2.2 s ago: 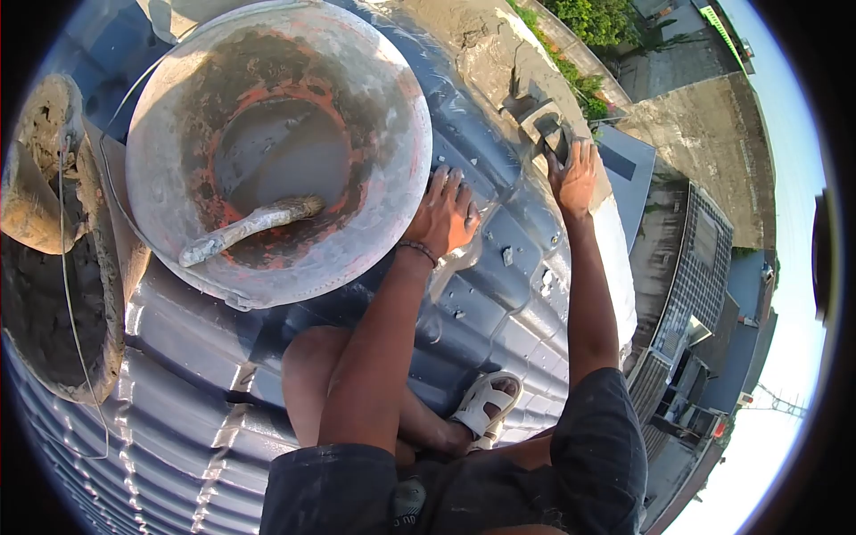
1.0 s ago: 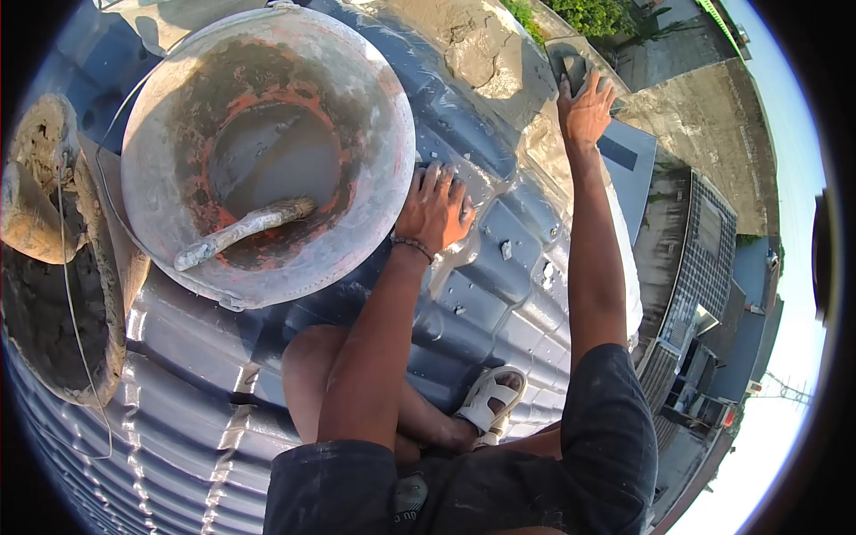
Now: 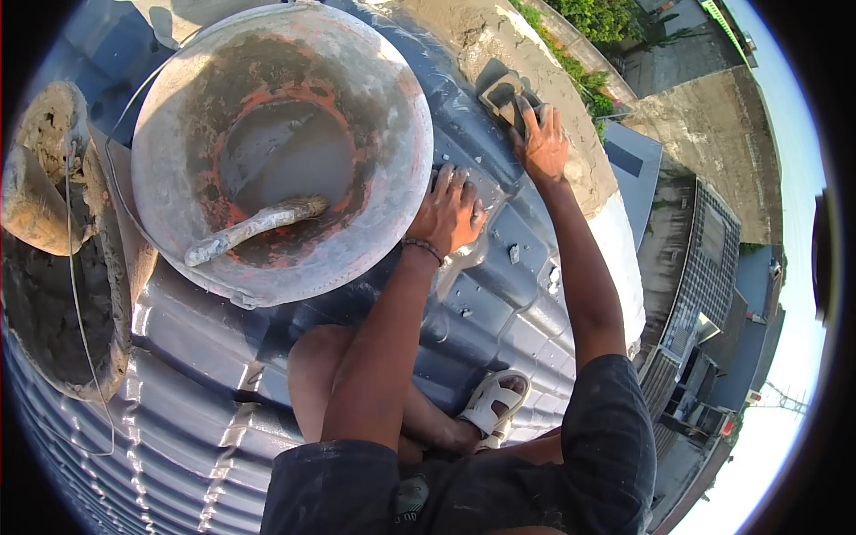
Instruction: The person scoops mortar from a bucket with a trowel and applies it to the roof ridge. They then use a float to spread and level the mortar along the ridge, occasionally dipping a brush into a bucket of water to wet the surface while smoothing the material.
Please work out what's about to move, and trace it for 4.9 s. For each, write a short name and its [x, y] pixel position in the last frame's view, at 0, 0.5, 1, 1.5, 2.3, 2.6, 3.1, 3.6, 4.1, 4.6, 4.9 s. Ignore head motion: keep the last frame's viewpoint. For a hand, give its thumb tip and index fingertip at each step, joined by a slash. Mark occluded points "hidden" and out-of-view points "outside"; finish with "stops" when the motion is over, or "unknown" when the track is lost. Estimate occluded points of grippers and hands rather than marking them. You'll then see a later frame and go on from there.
rectangular mortar float with black handle: [512, 102] [554, 25] [461, 25] [470, 23] [439, 9] outside [532, 33] [538, 57] [600, 172] [525, 49] [590, 162]
right hand: [518, 131]/[518, 98] [543, 41]/[573, 26] [471, 53]/[472, 20] [479, 53]/[482, 19] [450, 40]/outside outside [530, 28]/[564, 25] [545, 50]/[568, 62] [603, 169]/[621, 176] [541, 50]/[553, 61] [590, 163]/[609, 171]

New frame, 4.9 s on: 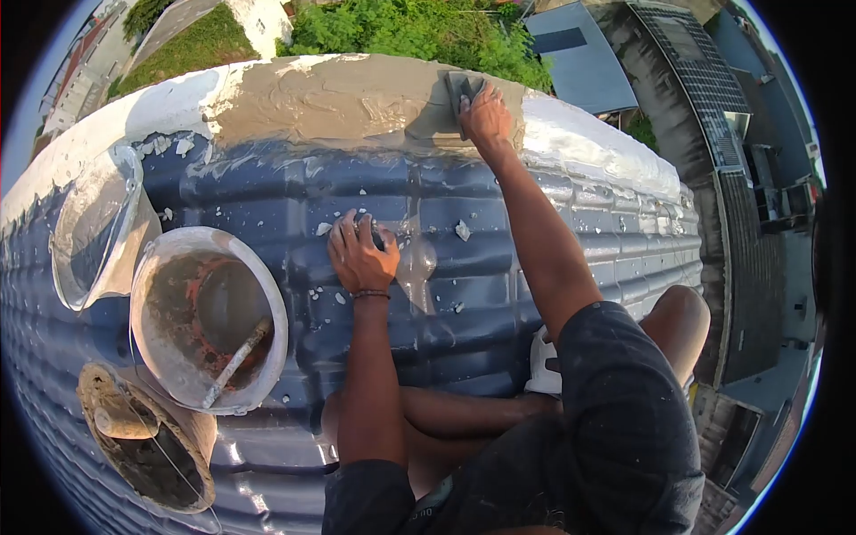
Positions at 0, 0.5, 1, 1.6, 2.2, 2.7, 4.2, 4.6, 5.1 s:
rectangular mortar float with black handle: [463, 98] [548, 134] [536, 128] [504, 113] [518, 118] [508, 117] [480, 96] [474, 113] [473, 114]
right hand: [462, 100]/[487, 87] [558, 132]/[557, 122] [545, 122]/[543, 114] [501, 110]/[522, 102] [528, 115]/[524, 107] [509, 114]/[523, 106] [476, 100]/[502, 101] [464, 121]/[495, 114] [472, 121]/[501, 112]

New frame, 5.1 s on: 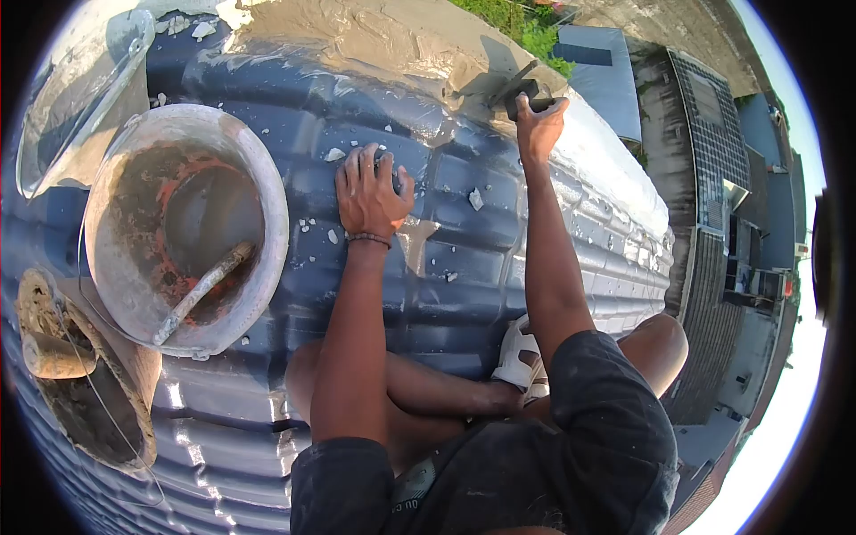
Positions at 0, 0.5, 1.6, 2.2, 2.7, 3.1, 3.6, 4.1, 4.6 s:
rectangular mortar float with black handle: [523, 91] [507, 71] [499, 73] [501, 45] [482, 25] outside outside outside [294, 20]
right hand: [520, 97]/[550, 99] [503, 75]/[534, 77] [496, 79]/[525, 81] [490, 48]/[525, 49] [474, 27]/[512, 30] outside/[512, 5] outside outside [314, 41]/[306, 25]

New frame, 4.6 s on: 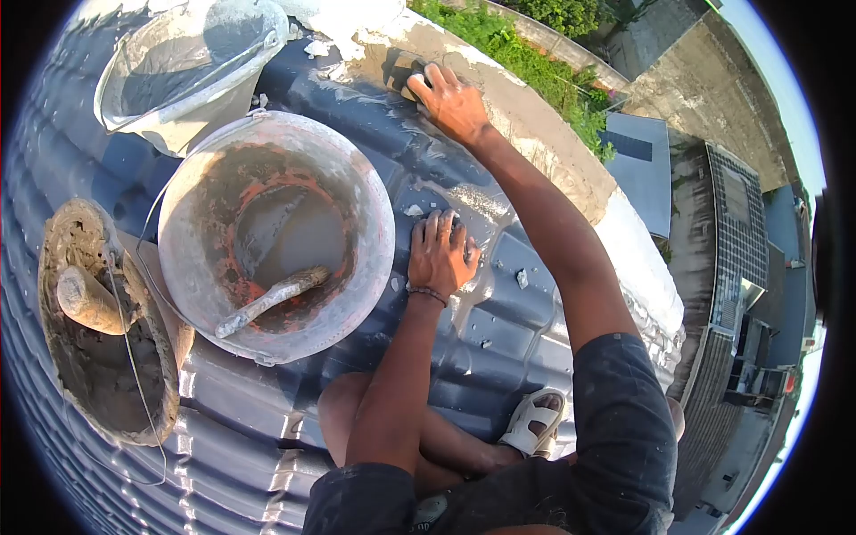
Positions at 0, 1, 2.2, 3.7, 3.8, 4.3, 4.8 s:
rectangular mortar float with black handle: [409, 75] [536, 46] [522, 40] [501, 93] [531, 116] [445, 51] [536, 113]
right hand: [421, 100]/[419, 83] [542, 36]/[558, 47] [522, 33]/[545, 33] [516, 88]/[533, 93] [532, 113]/[551, 113] [458, 39]/[478, 45] [536, 103]/[559, 100]

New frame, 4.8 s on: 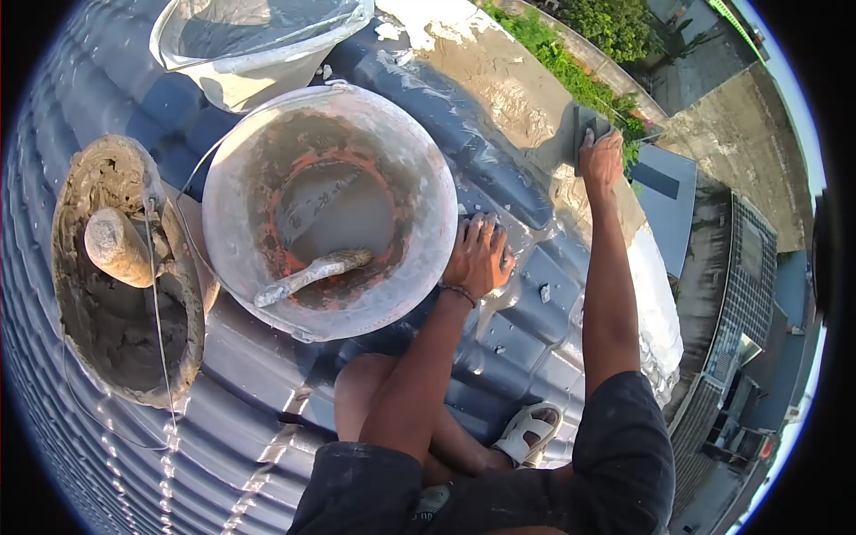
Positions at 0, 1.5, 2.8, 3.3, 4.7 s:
rectangular mortar float with black handle: [587, 138] [553, 77] [516, 115] [557, 175] [621, 176]
right hand: [589, 128]/[611, 130] [547, 95]/[565, 70] [523, 146]/[522, 119] [555, 196]/[564, 166] [612, 183]/[632, 174]

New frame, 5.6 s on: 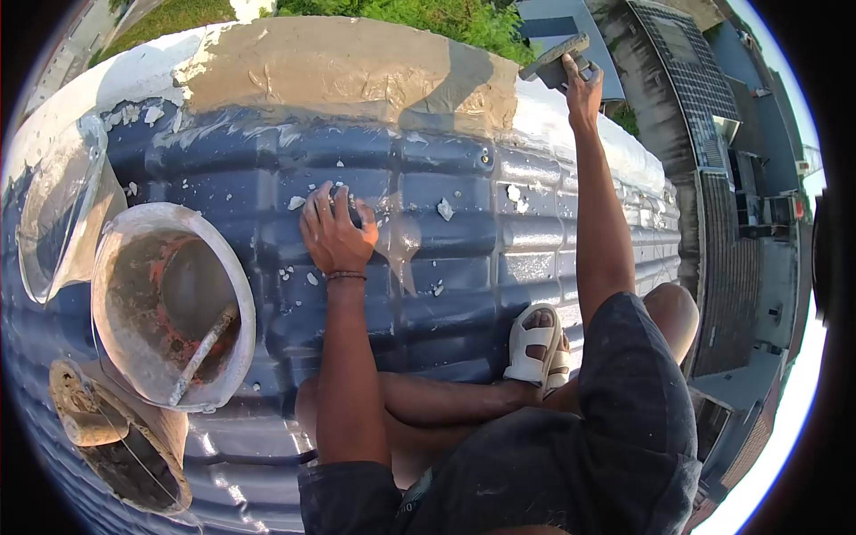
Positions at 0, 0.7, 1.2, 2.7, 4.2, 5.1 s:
rectangular mortar float with black handle: [558, 62] [546, 37] [371, 42] outside [290, 33] [332, 99]
right hand: [561, 56]/[580, 63] [542, 32]/[568, 44] [373, 24]/[398, 26] outside [280, 28]/outside [349, 119]/[326, 97]

